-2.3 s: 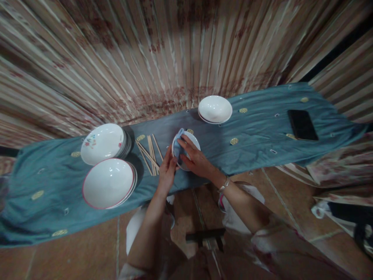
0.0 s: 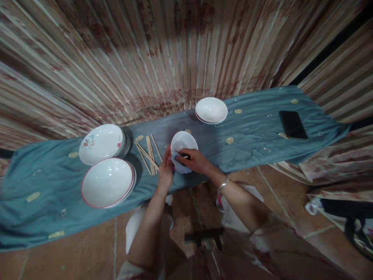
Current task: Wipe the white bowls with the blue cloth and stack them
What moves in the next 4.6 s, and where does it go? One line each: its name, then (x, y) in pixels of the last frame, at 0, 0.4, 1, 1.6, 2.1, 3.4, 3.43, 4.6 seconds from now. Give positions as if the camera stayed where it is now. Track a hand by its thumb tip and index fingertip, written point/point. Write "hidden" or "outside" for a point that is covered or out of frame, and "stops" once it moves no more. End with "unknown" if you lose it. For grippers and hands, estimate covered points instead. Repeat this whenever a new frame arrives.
blue cloth: (182, 161) (180, 158) (188, 167) (180, 158) (185, 162) (180, 149) (180, 148) (181, 161)
right hand: (174, 158)/(173, 159) (170, 149)/(173, 154) (181, 169)/(177, 163) (171, 150)/(179, 157) (176, 158)/(175, 159) (183, 156)/(177, 145) (184, 156)/(178, 146) (182, 167)/(175, 159)

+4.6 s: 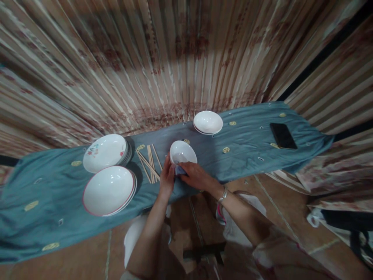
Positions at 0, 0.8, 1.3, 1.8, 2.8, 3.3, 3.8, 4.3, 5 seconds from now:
small white bowl with floral pattern: (183, 157) (178, 160) (176, 161) (177, 159) (175, 162) (179, 159) (175, 159) stops
blue cloth: (181, 170) (189, 169) (198, 148) (168, 163) (185, 156) (188, 151) (172, 154) (179, 152) (189, 155)
left hand: (174, 163)/(171, 153) (183, 173)/(184, 172) (168, 162)/(170, 163) (165, 165)/(168, 168) (163, 166)/(166, 168) (166, 164)/(169, 160) (164, 163)/(166, 160) (162, 162)/(165, 164) (161, 162)/(163, 164)
right hand: (181, 175)/(175, 168) (188, 173)/(182, 168) (198, 148)/(194, 142) (172, 171)/(163, 159) (188, 148)/(185, 142) (185, 149)/(185, 140) (175, 162)/(169, 147) (180, 151)/(175, 141) (186, 146)/(184, 143)

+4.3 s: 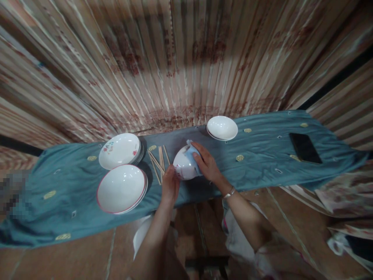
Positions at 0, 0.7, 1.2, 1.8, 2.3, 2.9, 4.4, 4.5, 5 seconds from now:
blue cloth: (193, 156) (201, 160) (189, 159) (182, 161) (199, 158) (200, 161) (195, 170) (194, 171) (191, 169)
left hand: (175, 164)/(177, 166) (173, 164)/(175, 166) (177, 165)/(179, 170) (178, 165)/(179, 168) (177, 164)/(179, 166) (172, 163)/(173, 164) (169, 166)/(172, 159) stops
right hand: (194, 154)/(189, 144) (200, 150)/(196, 147) (192, 158)/(186, 146) (183, 169)/(176, 157) (199, 151)/(195, 143) (201, 152)/(196, 147) (195, 168)/(196, 156) (194, 171)/(196, 157) (194, 180)/(195, 164)

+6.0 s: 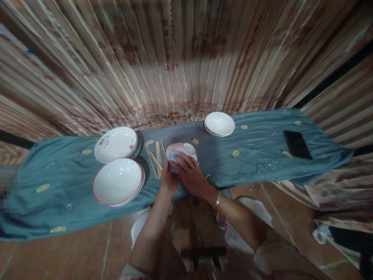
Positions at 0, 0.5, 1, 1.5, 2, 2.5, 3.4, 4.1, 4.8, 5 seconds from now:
blue cloth: (174, 159) (171, 158) (172, 161) (179, 163) (178, 161) (173, 160) (173, 159) (181, 163) (194, 162) (196, 162)
right hand: (178, 172)/(169, 162) (174, 169)/(165, 155) (176, 172)/(168, 165) (185, 175)/(174, 167) (181, 174)/(174, 163) (175, 167)/(172, 154) (175, 169)/(168, 161) (184, 173)/(177, 163) (193, 168)/(196, 151) (196, 165)/(199, 149)

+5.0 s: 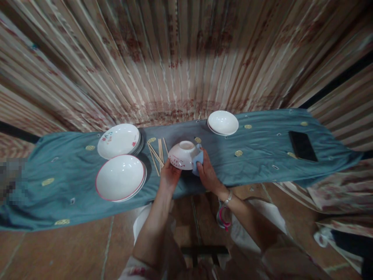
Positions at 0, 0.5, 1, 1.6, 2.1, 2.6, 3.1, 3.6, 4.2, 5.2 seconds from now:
small white bowl with floral pattern: (184, 156) (184, 161) (188, 165) (190, 169) (181, 162) (180, 161) (180, 159) (182, 157) (185, 157) (186, 158)
blue cloth: (198, 161) (201, 160) (197, 153) (193, 156) (194, 158) (189, 166) (186, 172) (185, 165) (185, 160) (199, 154)
left hand: (170, 158)/(171, 151) (171, 156)/(175, 150) (176, 156)/(179, 156) (177, 158)/(180, 158) (166, 155)/(173, 150) (165, 153)/(172, 150) (165, 153)/(172, 150) (169, 151)/(176, 150) (174, 150)/(179, 151) (174, 149)/(180, 150)
right hand: (198, 163)/(201, 148) (201, 154)/(196, 147) (193, 148)/(187, 147) (189, 149)/(185, 154) (194, 154)/(188, 148) (187, 172)/(195, 154) (183, 182)/(191, 162) (184, 176)/(183, 160) (185, 164)/(184, 149) (201, 149)/(195, 148)

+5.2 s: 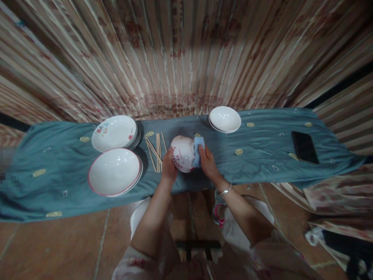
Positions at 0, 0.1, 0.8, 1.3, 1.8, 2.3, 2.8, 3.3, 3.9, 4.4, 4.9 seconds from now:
blue cloth: (198, 151) (198, 152) (194, 162) (188, 165) (183, 166) (181, 157) (179, 149) (188, 144) (200, 146) (201, 151) (199, 155)
right hand: (200, 145)/(194, 145) (201, 147)/(194, 146) (194, 163)/(197, 150) (187, 174)/(196, 155) (181, 178)/(179, 162) (181, 168)/(176, 154) (178, 156)/(177, 143) (191, 139)/(186, 139) (203, 139)/(201, 147) (205, 144)/(200, 151) (203, 152)/(197, 150)

